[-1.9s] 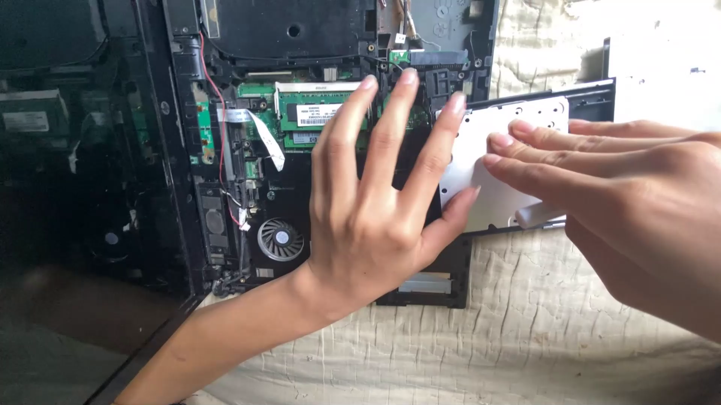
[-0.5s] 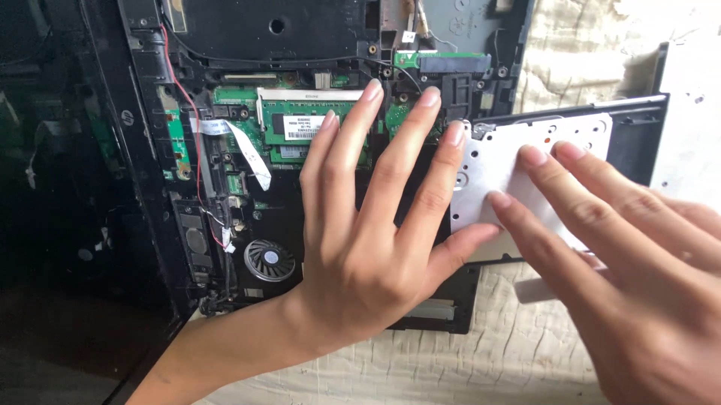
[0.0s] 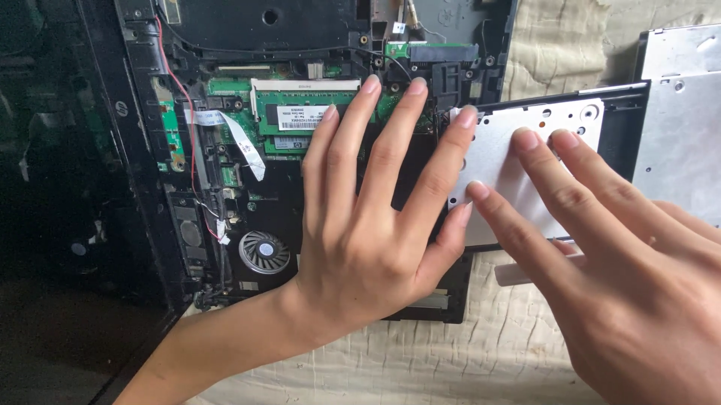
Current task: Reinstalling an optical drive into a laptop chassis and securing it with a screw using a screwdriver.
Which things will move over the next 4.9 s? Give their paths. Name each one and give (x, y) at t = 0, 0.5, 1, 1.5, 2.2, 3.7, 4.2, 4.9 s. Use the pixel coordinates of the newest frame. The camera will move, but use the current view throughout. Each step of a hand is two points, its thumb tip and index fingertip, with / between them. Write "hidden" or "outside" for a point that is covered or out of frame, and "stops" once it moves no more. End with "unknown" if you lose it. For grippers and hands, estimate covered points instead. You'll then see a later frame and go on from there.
optical drive with silver cover plate: (522, 171) (515, 172) (517, 172) (518, 172) (524, 172) (544, 172) (522, 171) (528, 173)
left hand: (465, 197)/(466, 116) (458, 194)/(455, 113) (465, 199)/(434, 106) (470, 191)/(432, 108) (470, 186)/(442, 104) (511, 251)/(538, 199) (491, 249)/(524, 194) (492, 247)/(528, 197)
right hand: (523, 264)/(484, 192) (533, 257)/(490, 190) (520, 268)/(485, 196) (529, 271)/(488, 192) (546, 262)/(492, 182) unknown

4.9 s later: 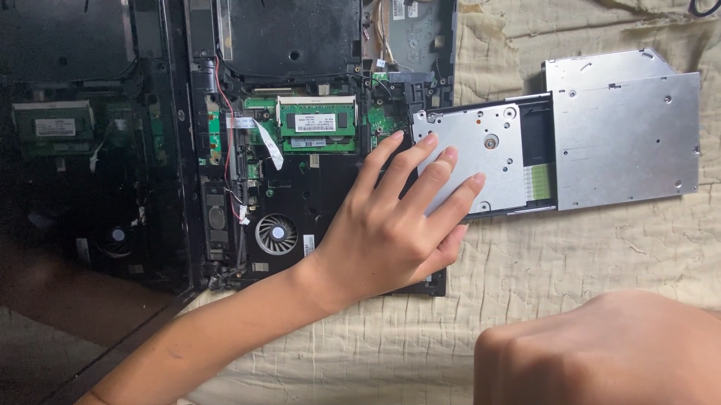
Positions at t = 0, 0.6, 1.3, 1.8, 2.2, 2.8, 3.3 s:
small white screwdriver: hidden hidden (563, 114) (501, 98) (504, 90) (467, 116) (464, 116)
left hand: (458, 220)/(475, 174) (460, 221)/(478, 175) (458, 210)/(470, 172) (456, 206)/(468, 170) (454, 208)/(469, 174) (482, 251)/(468, 170) (477, 239)/(466, 169)
right hand: outside outside (467, 238)/(444, 215) (451, 116)/(471, 81) (455, 111)/(474, 99) (453, 112)/(458, 105) (463, 106)/(450, 92)

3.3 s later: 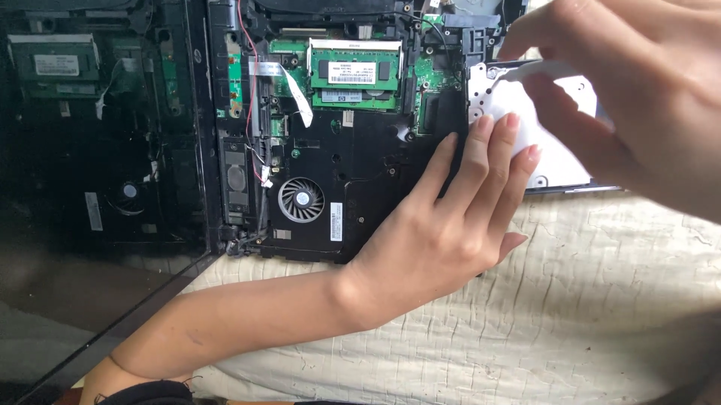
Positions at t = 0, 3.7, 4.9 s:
optical drive with silver cover plate: (539, 126) (540, 132) (550, 140)
left hand: (522, 223)/(525, 141) (509, 216)/(529, 143) (513, 216)/(539, 143)
right hand: (531, 59)/(519, 39) (510, 87)/(493, 65) (521, 84)/(521, 59)

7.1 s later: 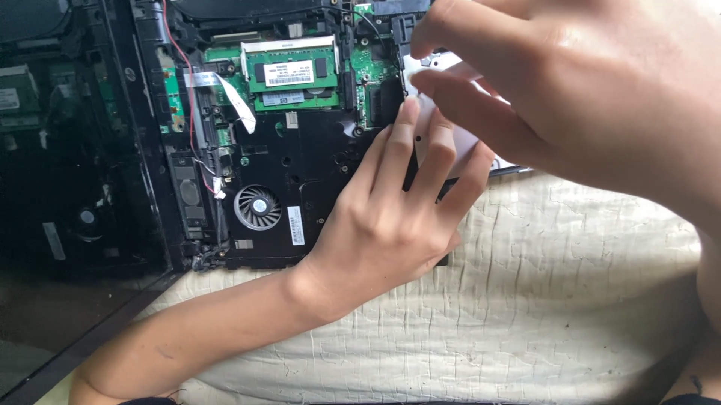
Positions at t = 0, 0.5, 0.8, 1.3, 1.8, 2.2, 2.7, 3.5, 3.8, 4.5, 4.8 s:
small white screwdriver: hidden hidden hidden (610, 162) (601, 173) (609, 178) (616, 178) (620, 187) (620, 188) (632, 186) (634, 186)
left hand: (444, 182)/(482, 125) (451, 152)/(468, 129) (457, 159)/(462, 147) (460, 177)/(476, 150) (463, 169)/(476, 148) (461, 175)/(495, 134) (457, 178)/(499, 136) (465, 184)/(500, 137) (448, 176)/(480, 120) (452, 176)/(481, 136) (453, 179)/(481, 141)

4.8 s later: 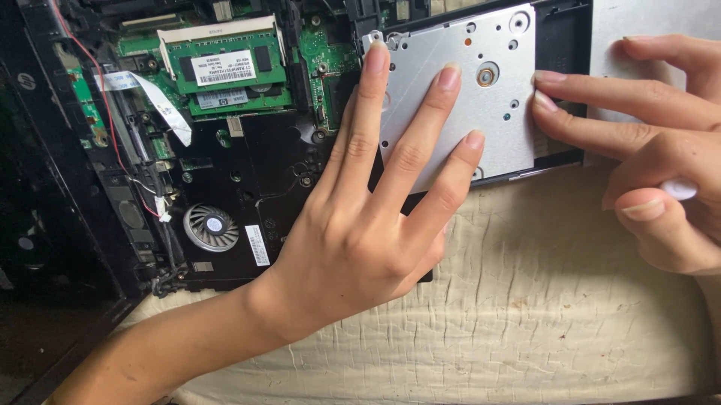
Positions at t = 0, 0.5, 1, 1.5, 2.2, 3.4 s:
small white screwdriver: (678, 189) (674, 186) (657, 169) (633, 163) (630, 170) (638, 164)
left hand: (439, 177)/(473, 132) (452, 194)/(506, 141) (455, 184)/(505, 139) (440, 201)/(512, 142) (448, 184)/(514, 139) (453, 190)/(518, 139)
right hand: (617, 202)/(612, 209) (613, 209)/(613, 213) (584, 171)/(598, 188) (547, 165)/(559, 144) (546, 160)/(565, 147) (561, 163)/(597, 180)

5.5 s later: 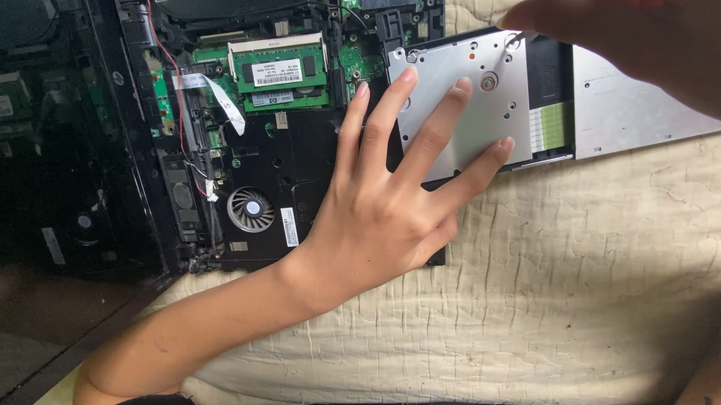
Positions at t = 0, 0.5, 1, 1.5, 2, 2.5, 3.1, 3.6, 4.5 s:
small white screwdriver: hidden hidden (559, 10) (564, 17) (564, 8) outside (542, 21) outside outside

